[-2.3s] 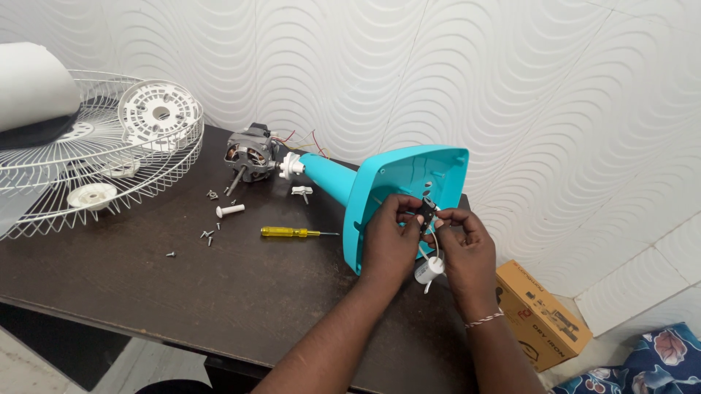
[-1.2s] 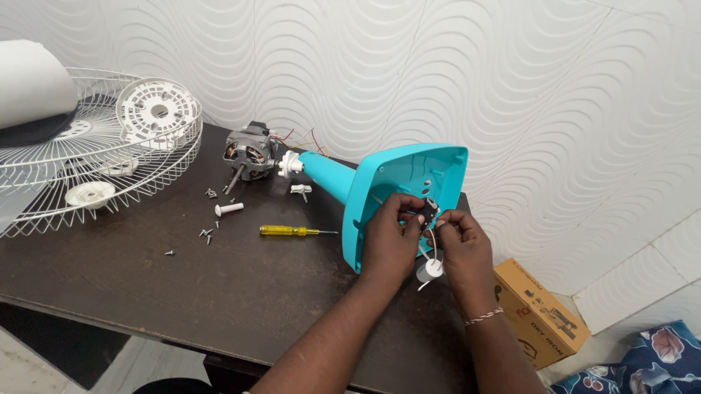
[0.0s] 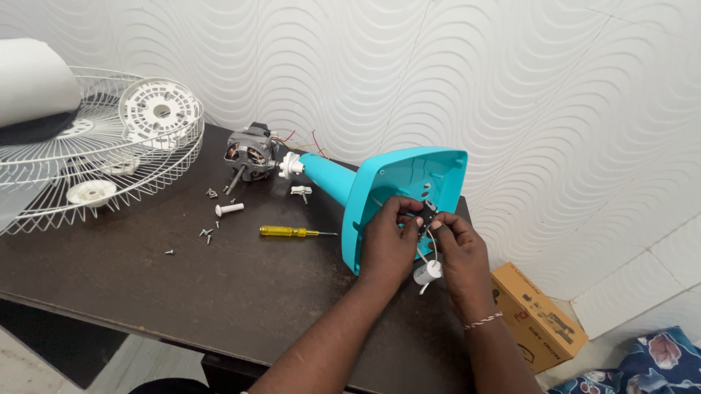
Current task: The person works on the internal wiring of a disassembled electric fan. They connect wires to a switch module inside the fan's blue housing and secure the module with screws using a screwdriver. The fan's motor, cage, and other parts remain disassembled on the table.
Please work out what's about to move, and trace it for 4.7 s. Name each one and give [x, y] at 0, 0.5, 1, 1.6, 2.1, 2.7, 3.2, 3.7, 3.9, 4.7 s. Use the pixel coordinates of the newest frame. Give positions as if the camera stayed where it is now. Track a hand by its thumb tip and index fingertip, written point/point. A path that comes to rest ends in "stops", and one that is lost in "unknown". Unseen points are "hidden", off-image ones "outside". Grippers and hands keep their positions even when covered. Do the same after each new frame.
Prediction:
left hand: [421, 220]/[416, 209] [419, 220]/[418, 211] [417, 220]/[417, 212] [416, 223]/[421, 216] [416, 223]/[420, 216] [414, 224]/[423, 218] [425, 228]/[423, 223] [430, 232]/[418, 228] [428, 232]/[419, 226] [425, 229]/[414, 230]
right hand: [435, 223]/[429, 221] [432, 223]/[430, 217] [433, 222]/[430, 220] [441, 223]/[434, 224] [448, 221]/[442, 223] [440, 223]/[437, 222] [433, 230]/[448, 215] [433, 232]/[447, 217] [433, 229]/[447, 216] [431, 229]/[432, 221]

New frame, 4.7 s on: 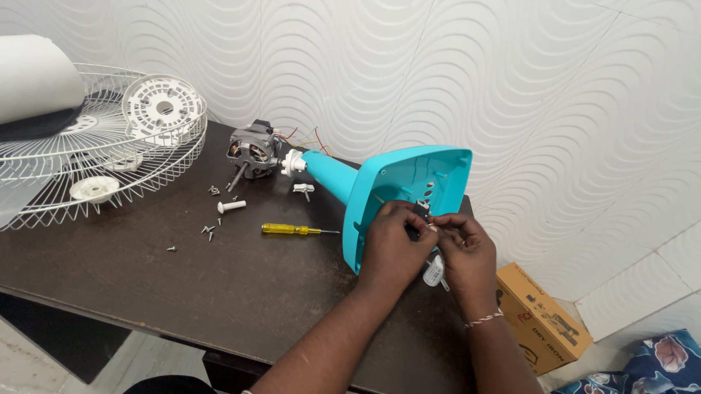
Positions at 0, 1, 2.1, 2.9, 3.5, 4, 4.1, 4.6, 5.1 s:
left hand: [429, 228]/[418, 229] [424, 226]/[424, 201] stops

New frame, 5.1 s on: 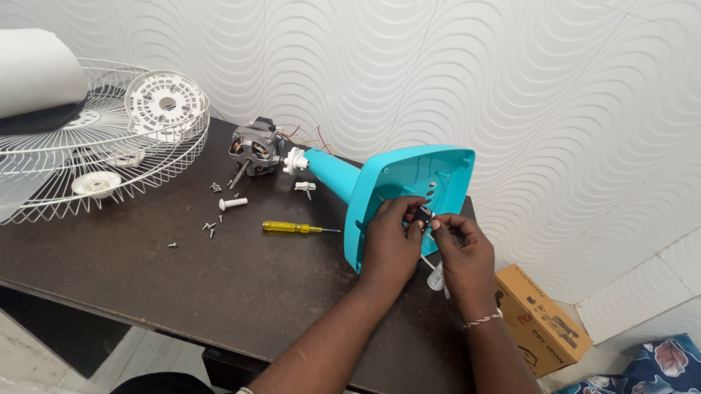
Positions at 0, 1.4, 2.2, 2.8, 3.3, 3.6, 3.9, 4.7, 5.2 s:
right hand: [435, 224]/[435, 222] [432, 224]/[431, 223] [431, 226]/[431, 221] [431, 227]/[432, 221] [434, 225]/[433, 220] [433, 224]/[432, 223] [444, 226]/[436, 226] [467, 229]/[450, 227] [458, 235]/[446, 237]

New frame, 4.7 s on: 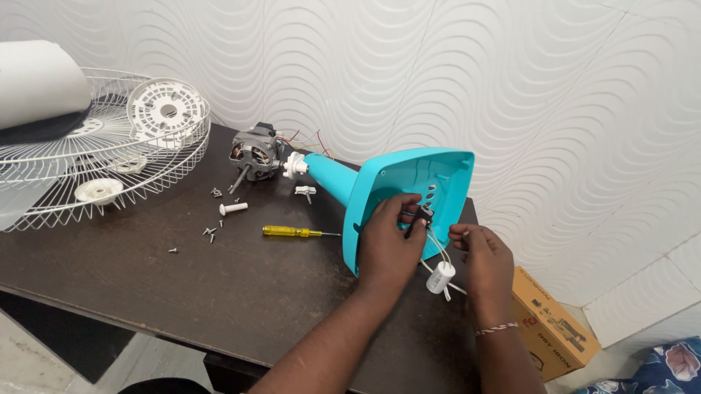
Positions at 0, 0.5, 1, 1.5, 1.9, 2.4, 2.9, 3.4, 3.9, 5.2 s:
teal fan base housing: [394, 196] [394, 196] [394, 196] [394, 196] [394, 196] [400, 198] [397, 200] [394, 207] [396, 210] [389, 218]
black switch module with wired white capacitor: [421, 218] [423, 215] [432, 222] [440, 215] [441, 202] [441, 213] [438, 211] [435, 216] stops
left hand: [423, 223]/[418, 199] [425, 222]/[421, 201] [424, 220]/[426, 207] [427, 227]/[432, 215] [443, 235]/[453, 215] [415, 173]/[417, 151] [410, 183]/[412, 162] [390, 190]/[395, 175] [391, 180]/[395, 172] [448, 206]/[405, 182]
right hand: [470, 231]/[453, 230] [461, 237]/[449, 239] [431, 235]/[435, 221] [443, 223]/[447, 211] [446, 221]/[447, 205] [447, 218]/[447, 209] [443, 218]/[446, 206] stops

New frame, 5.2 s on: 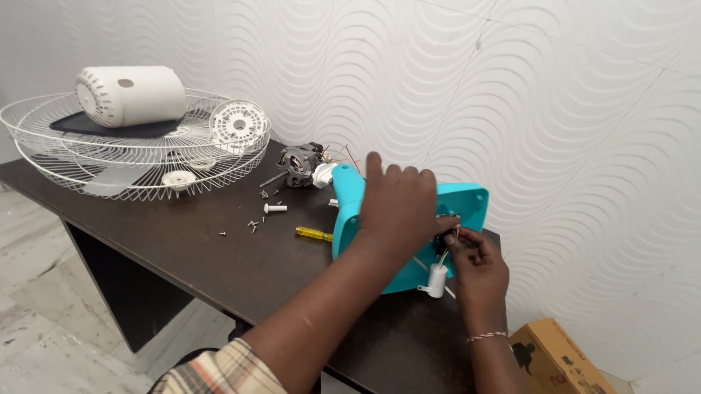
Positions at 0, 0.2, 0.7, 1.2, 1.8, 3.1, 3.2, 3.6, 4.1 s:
black switch module with wired white capacitor: [446, 235] [446, 233] [446, 232] [444, 234] [448, 231] [458, 235] [462, 236] [471, 247] [471, 244]
left hand: [451, 225]/[415, 198] [452, 224]/[424, 191] [446, 230]/[421, 197] [429, 222]/[423, 194] [445, 228]/[422, 195] [417, 204]/[420, 195] stops
right hand: [448, 241]/[455, 233] [448, 239]/[454, 231] [449, 238]/[456, 229] [433, 248]/[451, 231] [439, 243]/[454, 228] [450, 245]/[466, 233] [453, 246]/[471, 234] [471, 242]/[481, 241] [483, 243]/[486, 236]

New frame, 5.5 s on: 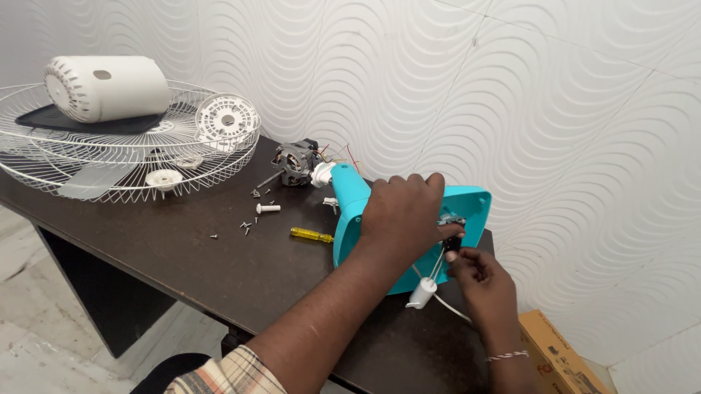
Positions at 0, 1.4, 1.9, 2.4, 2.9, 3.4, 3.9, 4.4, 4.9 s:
white plastic pin: [268, 208] [268, 208] [268, 208] [268, 208] [259, 208] [249, 209] [233, 214] stops
left hand: [460, 236]/[423, 201] [454, 230]/[424, 201] [451, 228]/[431, 214] [457, 227]/[445, 207] [455, 227]/[445, 204] [445, 218]/[445, 209] [445, 216]/[445, 206] [445, 217]/[444, 205] [458, 230]/[443, 202]
right hand: [450, 257]/[457, 255] [466, 258]/[470, 247] [336, 239]/[329, 227] [286, 314]/[279, 299] [233, 235]/[238, 211] [229, 233]/[217, 219] [289, 216]/[282, 209] [254, 225]/[243, 212] [251, 224]/[252, 221]

